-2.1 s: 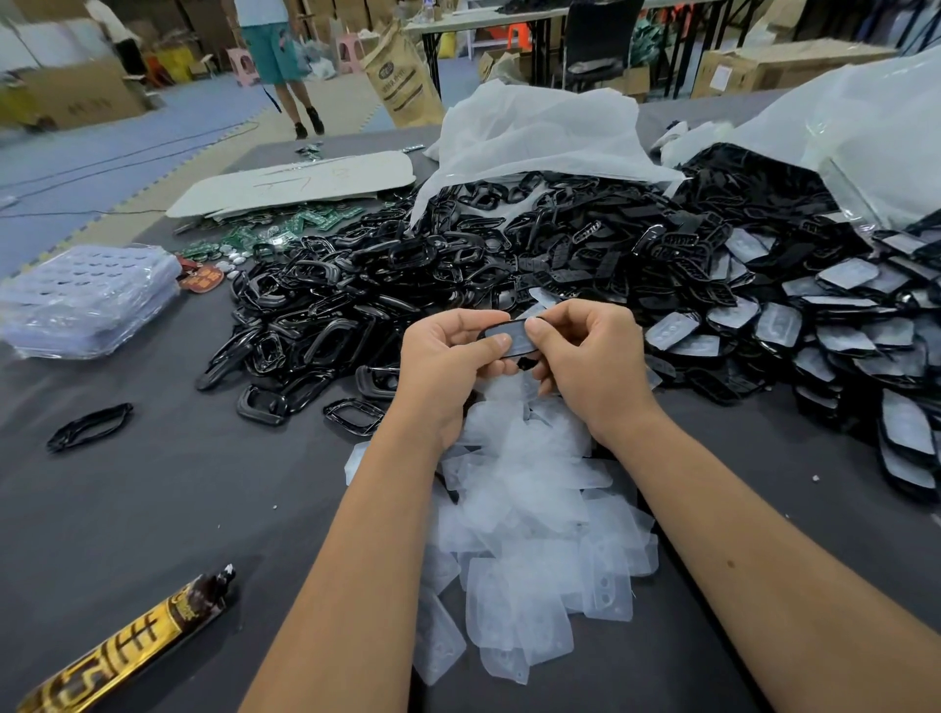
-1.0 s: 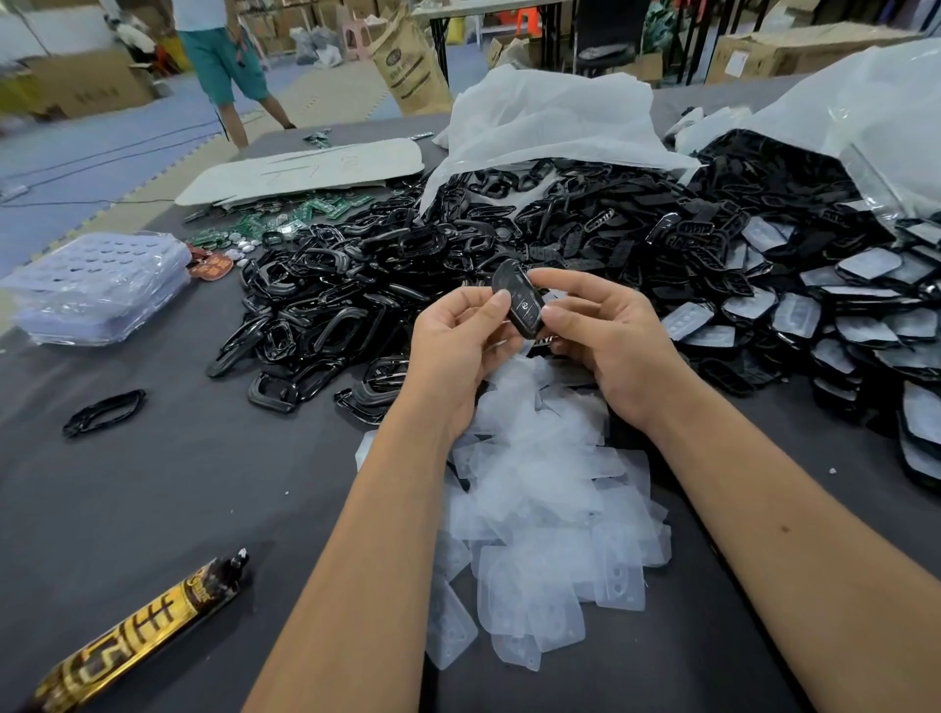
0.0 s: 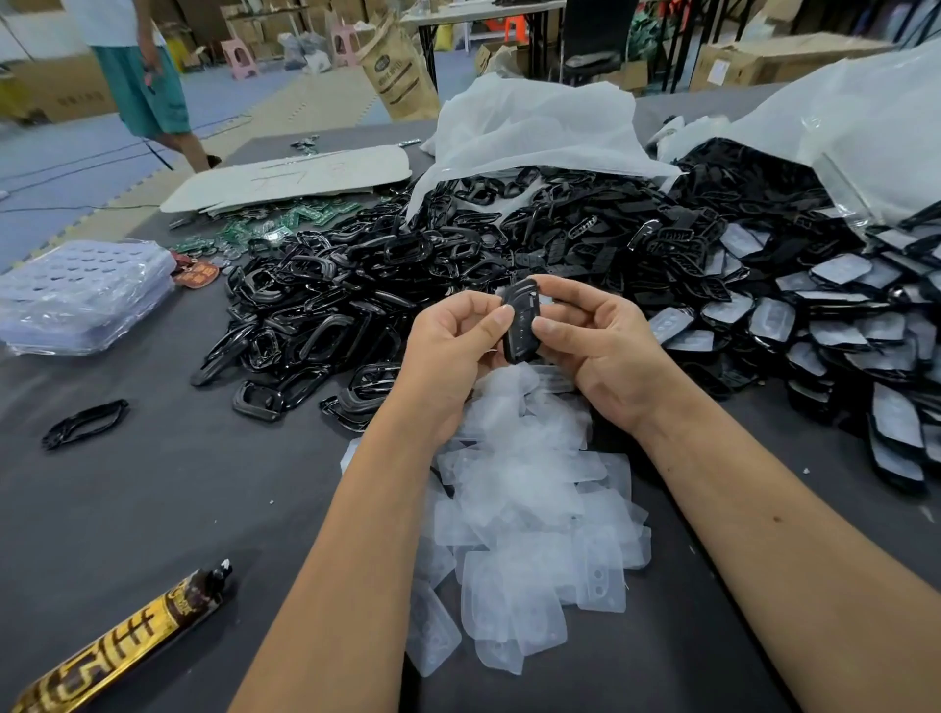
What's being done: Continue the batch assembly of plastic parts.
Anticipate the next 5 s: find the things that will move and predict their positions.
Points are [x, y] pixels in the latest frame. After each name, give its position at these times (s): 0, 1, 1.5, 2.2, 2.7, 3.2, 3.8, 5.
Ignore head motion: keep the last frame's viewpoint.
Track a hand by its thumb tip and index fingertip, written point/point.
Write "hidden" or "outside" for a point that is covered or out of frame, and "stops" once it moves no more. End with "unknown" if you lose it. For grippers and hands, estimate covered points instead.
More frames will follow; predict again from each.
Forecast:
black key fob shell with translucent pad: [519, 319] [769, 290] hidden hidden hidden hidden hidden hidden
glossy black plastic frame: hidden hidden hidden hidden [422, 323] [482, 324] [487, 311] [493, 316]
black button insert: hidden hidden hidden [534, 305] [522, 298] [527, 301] [517, 300] [497, 314]
left hand: [505, 314]/[514, 320] [726, 290]/[741, 262] [620, 315]/[608, 295] [441, 326]/[447, 303] [419, 322]/[423, 314] [460, 304]/[473, 294] [457, 312]/[469, 295] [458, 335]/[480, 304]
right hand: [537, 331]/[528, 288] [833, 290]/[788, 278] [677, 281]/[667, 269] [541, 320]/[533, 294] [524, 303]/[523, 297] [528, 320]/[524, 281] [518, 315]/[521, 288] [520, 314]/[512, 300]

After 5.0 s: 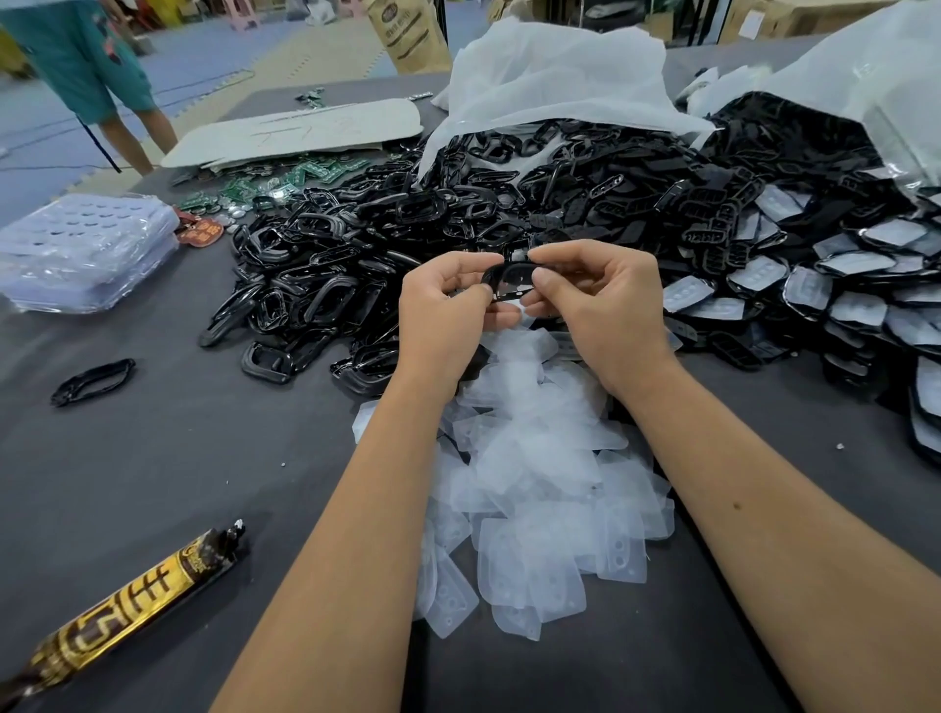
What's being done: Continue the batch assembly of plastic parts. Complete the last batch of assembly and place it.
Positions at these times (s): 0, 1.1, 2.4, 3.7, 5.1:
glossy black plastic frame: [512, 278] [527, 266] [461, 261] [476, 263] [514, 279]
black button insert: [516, 276] [527, 264] [463, 261] [479, 263] hidden
translucent silicone pad: hidden hidden [510, 311] [566, 254] [520, 282]
left hand: [474, 298]/[498, 265] [512, 282]/[510, 267] [464, 273]/[454, 259] [467, 276]/[461, 260] [501, 282]/[508, 269]
right hand: [540, 277]/[533, 261] [534, 275]/[552, 265] [513, 296]/[524, 317] [582, 243]/[584, 248] [536, 269]/[549, 280]

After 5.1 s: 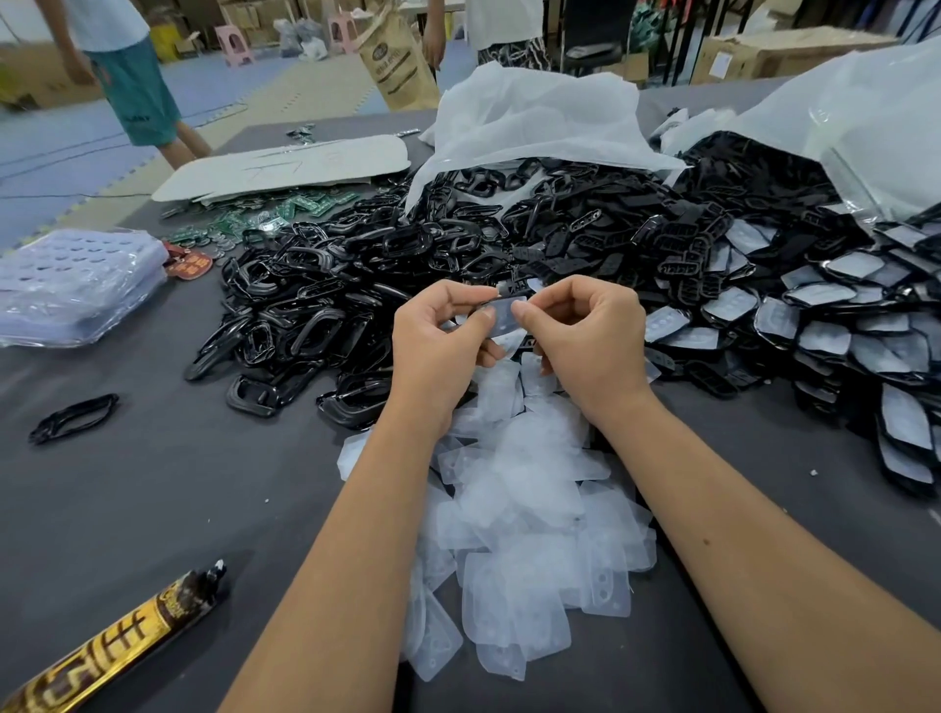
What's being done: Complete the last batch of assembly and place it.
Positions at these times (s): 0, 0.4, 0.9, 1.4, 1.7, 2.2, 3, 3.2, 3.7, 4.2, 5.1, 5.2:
glossy black plastic frame: [497, 312] [501, 314] [506, 319] [501, 318] [499, 314] [503, 322] [498, 324] [493, 319] [466, 305] [486, 297] [496, 312] [498, 310]
black button insert: hidden hidden hidden hidden hidden hidden hidden hidden hidden [486, 297] [498, 312] [500, 310]
translucent silicone pad: [503, 315] [501, 315] [507, 321] [504, 320] [499, 317] [504, 324] [501, 325] [496, 324] [467, 299] hidden hidden hidden
left hand: [485, 315]/[491, 302] [480, 316]/[490, 304] [486, 320]/[496, 307] [493, 319]/[490, 308] [495, 321]/[489, 308] [490, 318]/[492, 309] [489, 320]/[488, 308] [483, 318]/[484, 308] [437, 274]/[476, 304] [466, 295]/[481, 303] [475, 304]/[492, 312] [479, 302]/[496, 310]
right hand: [518, 302]/[530, 313] [510, 305]/[524, 305] [524, 308]/[517, 317] [526, 304]/[517, 316] [511, 313]/[509, 315] [516, 315]/[514, 320] [523, 313]/[514, 311] [515, 311]/[517, 296] [491, 311]/[488, 306] [513, 313]/[495, 292] [513, 326]/[512, 285] [518, 327]/[516, 284]

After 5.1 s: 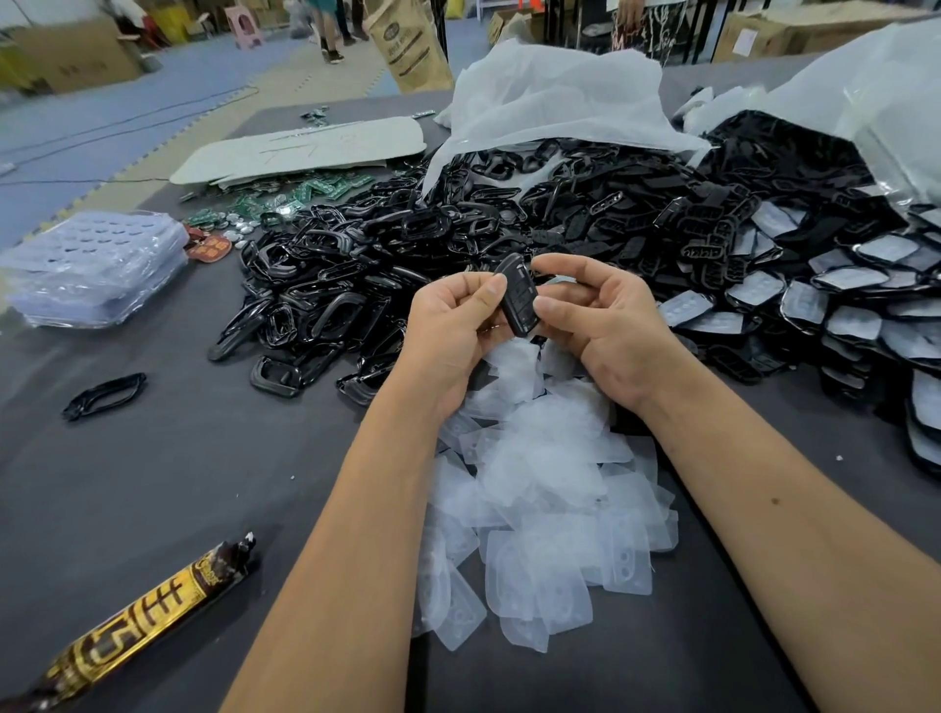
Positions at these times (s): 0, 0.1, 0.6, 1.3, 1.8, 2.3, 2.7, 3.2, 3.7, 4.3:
glossy black plastic frame: [518, 294] [520, 292] [584, 273] [859, 282] hidden hidden hidden hidden hidden hidden
black button insert: [519, 294] [521, 292] [586, 273] hidden hidden hidden hidden hidden hidden hidden
glossy black plastic frame: hidden hidden hidden hidden hidden hidden hidden hidden [409, 271] [494, 277]
black button insert: hidden hidden hidden hidden hidden [700, 259] [609, 255] [527, 282] stops
left hand: [496, 286]/[514, 294] [500, 284]/[518, 292] [546, 256]/[564, 264] [844, 275]/[819, 295] [640, 287]/[642, 277] [643, 288]/[646, 258] [512, 279]/[523, 257] [432, 319]/[424, 299] [407, 277]/[404, 259] [492, 286]/[484, 276]
right hand: [535, 309]/[534, 268] [540, 309]/[538, 266] [608, 293]/[604, 265] [909, 269]/[855, 259] [718, 272]/[688, 235] [699, 273]/[696, 260] [605, 255]/[618, 292] [528, 297]/[527, 283] [535, 298]/[530, 273] [532, 299]/[534, 272]

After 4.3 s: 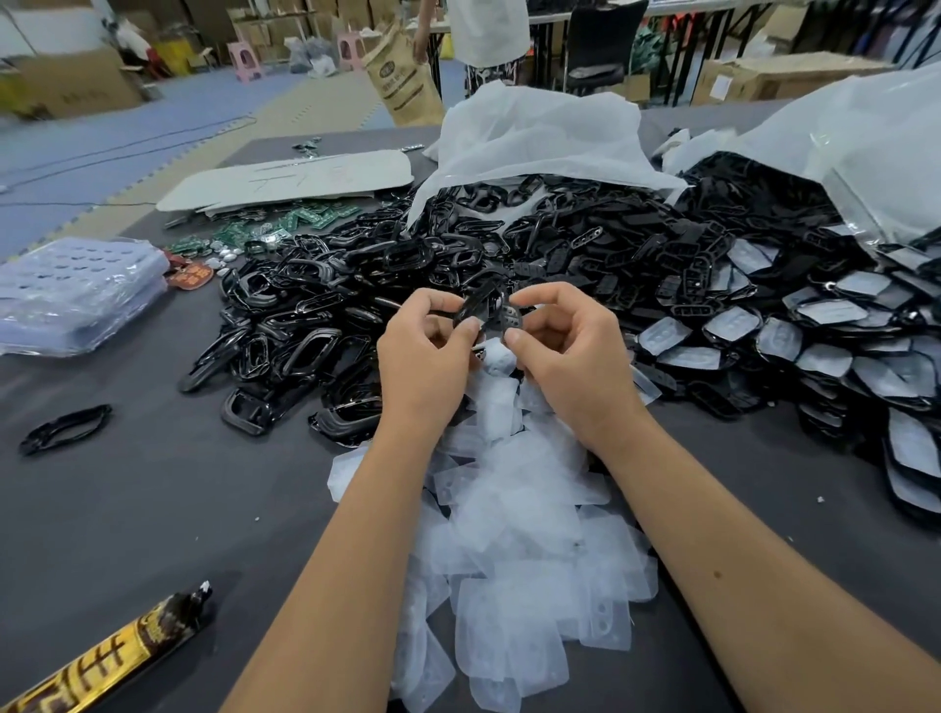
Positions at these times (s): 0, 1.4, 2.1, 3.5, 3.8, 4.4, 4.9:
glossy black plastic frame: [473, 310] [499, 331] [475, 323] [479, 327] [480, 324] [487, 333] [498, 334]
black button insert: [507, 316] [502, 331] [478, 323] [481, 327] [483, 323] hidden hidden
translucent silicone pad: hidden hidden hidden [518, 336] [522, 328] [499, 336] [498, 341]
left hand: [471, 320]/[463, 310] [490, 339]/[495, 321] [467, 327]/[466, 318] [473, 336]/[477, 316] [481, 336]/[485, 318] [471, 333]/[499, 321] [493, 344]/[503, 325]
right hand: [511, 333]/[513, 307] [513, 330]/[533, 330] [502, 327]/[521, 339] [523, 333]/[518, 320] [524, 329]/[527, 315] [505, 327]/[518, 328] [513, 324]/[532, 343]

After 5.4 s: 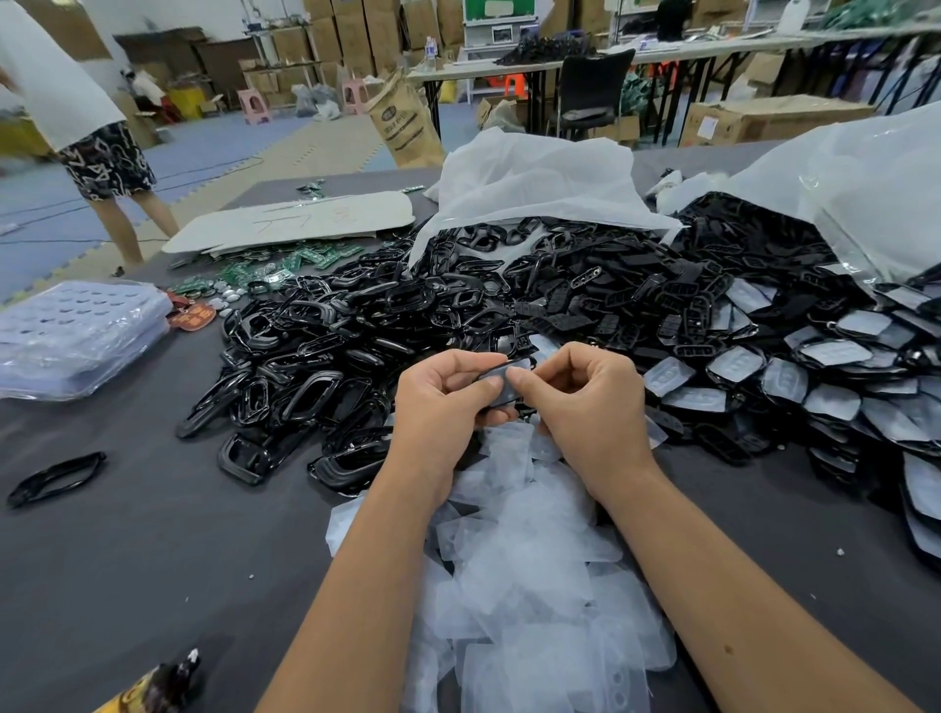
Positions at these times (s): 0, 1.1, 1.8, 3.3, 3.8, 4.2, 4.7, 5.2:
glossy black plastic frame: [501, 379] [503, 382] [504, 383] [505, 384] [476, 373] [496, 355] [497, 355] [498, 362]
translucent silicone pad: [501, 385] [505, 384] [505, 386] [505, 385] [477, 368] hidden hidden hidden
left hand: [496, 385]/[504, 367] [501, 387]/[506, 367] [505, 387]/[509, 368] [493, 379]/[508, 365] [455, 349]/[484, 362] [479, 360]/[489, 353] stops
right hand: [511, 367]/[535, 388] [522, 369]/[528, 369] [522, 374]/[529, 372] [532, 371]/[518, 371] [509, 384]/[497, 362] [527, 363]/[509, 363] [517, 378]/[521, 351] [522, 377]/[519, 354]

